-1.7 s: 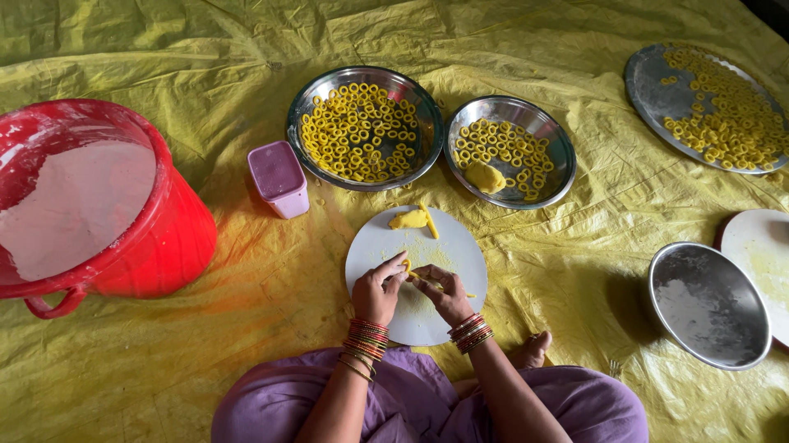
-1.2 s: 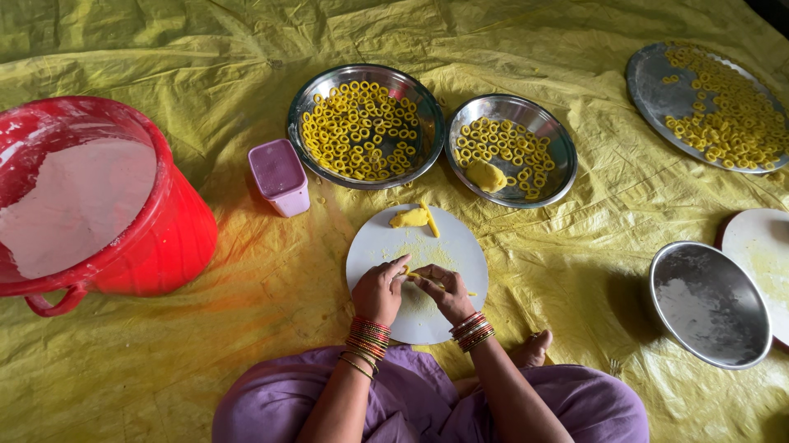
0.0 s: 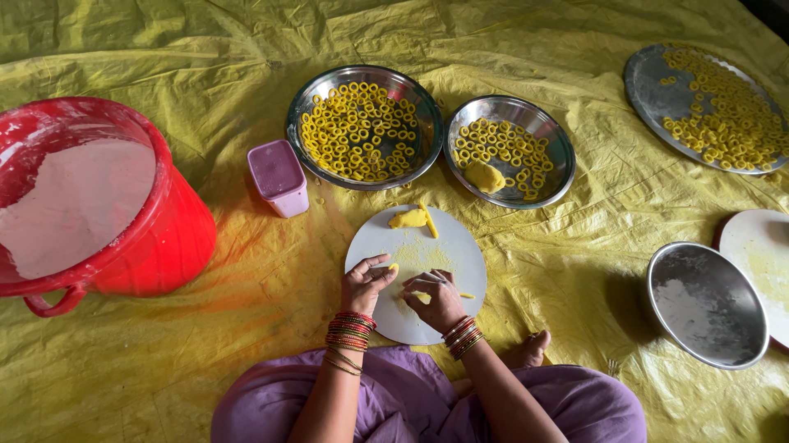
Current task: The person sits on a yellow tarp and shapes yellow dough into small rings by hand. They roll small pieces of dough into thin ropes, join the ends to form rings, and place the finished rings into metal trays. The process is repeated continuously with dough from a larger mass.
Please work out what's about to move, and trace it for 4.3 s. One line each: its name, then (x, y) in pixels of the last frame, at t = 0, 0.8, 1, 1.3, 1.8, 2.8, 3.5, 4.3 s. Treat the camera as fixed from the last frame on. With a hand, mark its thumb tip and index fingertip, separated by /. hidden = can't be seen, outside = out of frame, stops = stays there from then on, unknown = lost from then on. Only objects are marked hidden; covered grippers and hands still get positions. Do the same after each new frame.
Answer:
long yellow dough rope: (425, 295) (419, 296) (419, 296) (419, 296) (419, 296) (434, 291) (436, 292) (413, 283)
small yellow dough ring: (393, 267) (404, 275) (406, 275) (407, 276) (408, 277) hidden (500, 193) (500, 193)
left hand: (393, 273)/(388, 258) (395, 273)/(398, 260) (398, 274)/(399, 261) (396, 271)/(399, 263) (402, 278)/(398, 264) (399, 304)/(397, 288) (394, 295)/(396, 294) (401, 283)/(411, 276)
right hand: (403, 298)/(404, 292) (422, 269)/(409, 261) (419, 273)/(406, 269) (416, 277)/(411, 273) (416, 278)/(409, 274) (496, 221)/(494, 217) (513, 218)/(506, 211) (428, 289)/(428, 279)

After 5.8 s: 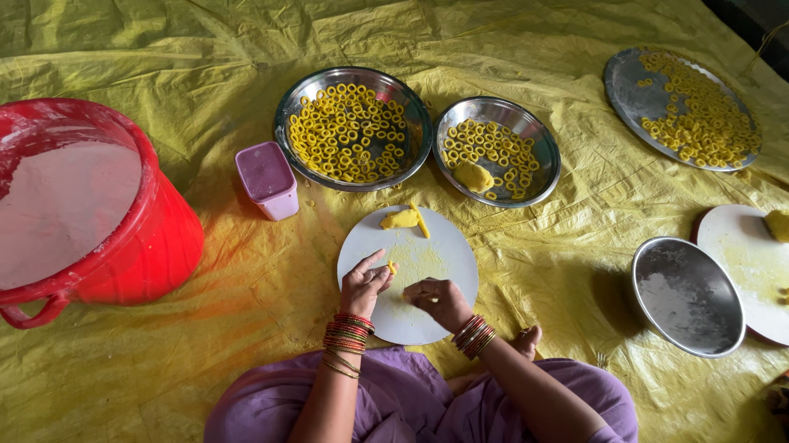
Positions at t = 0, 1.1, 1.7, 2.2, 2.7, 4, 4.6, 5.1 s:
long yellow dough rope: (409, 299) (409, 320) (409, 320) (409, 320) (409, 320) (411, 316) (408, 282) (413, 283)
small yellow dough ring: (392, 267) (406, 275) (407, 280) (411, 284) (433, 256) hidden hidden hidden
left hand: (390, 268)/(384, 249) (392, 266)/(401, 253) (401, 273)/(405, 262) (408, 279)/(406, 266) (400, 279)/(390, 269) (388, 305)/(389, 308) (397, 281)/(398, 274) (410, 289)/(416, 263)
right hand: (411, 300)/(406, 291) (427, 270)/(413, 272) (424, 279)/(420, 275) (418, 287)/(414, 280) (448, 256)/(441, 249) (425, 316)/(415, 291) (420, 297)/(419, 287) (423, 293)/(419, 292)

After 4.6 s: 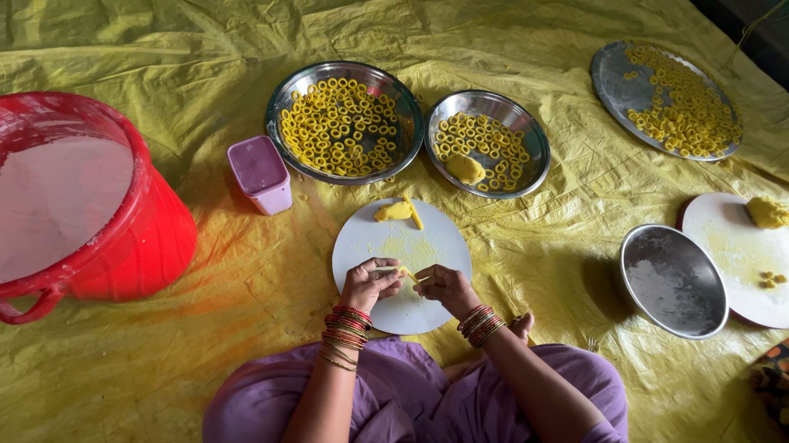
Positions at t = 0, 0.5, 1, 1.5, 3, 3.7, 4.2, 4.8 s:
long yellow dough rope: (407, 273) (412, 274) (416, 283) (421, 281) hidden (420, 281) stops
small yellow dough ring: hidden hidden hidden (401, 273) (412, 280) (440, 244) hidden hidden
left hand: (396, 272)/(397, 265) (410, 279)/(415, 254) (409, 284)/(420, 259) (404, 279)/(397, 252) (405, 271)/(405, 247) (408, 270)/(407, 253) (407, 271)/(404, 258) (391, 271)/(400, 258)
right hand: (419, 287)/(417, 278) (422, 283)/(417, 283) (423, 285)/(419, 284) (425, 280)/(422, 277) (420, 280)/(416, 275) (453, 244)/(449, 236) (518, 158)/(515, 148) (421, 226)/(427, 217)

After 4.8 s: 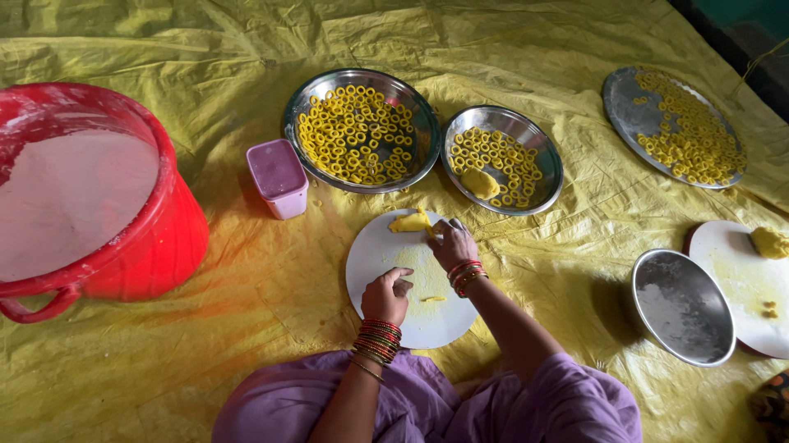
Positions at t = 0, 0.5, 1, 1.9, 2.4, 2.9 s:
short yellow dough stick: (429, 226) (431, 278) (430, 302) (427, 267) (422, 299) hidden
left hand: (401, 286)/(411, 272) (393, 272)/(395, 256) (366, 283)/(361, 257) (346, 269)/(344, 260) stops
right hand: (429, 239)/(436, 231) (453, 277)/(451, 274) (415, 326)/(438, 279) (413, 277)/(447, 247) (395, 331)/(429, 295) (410, 243)/(451, 221)

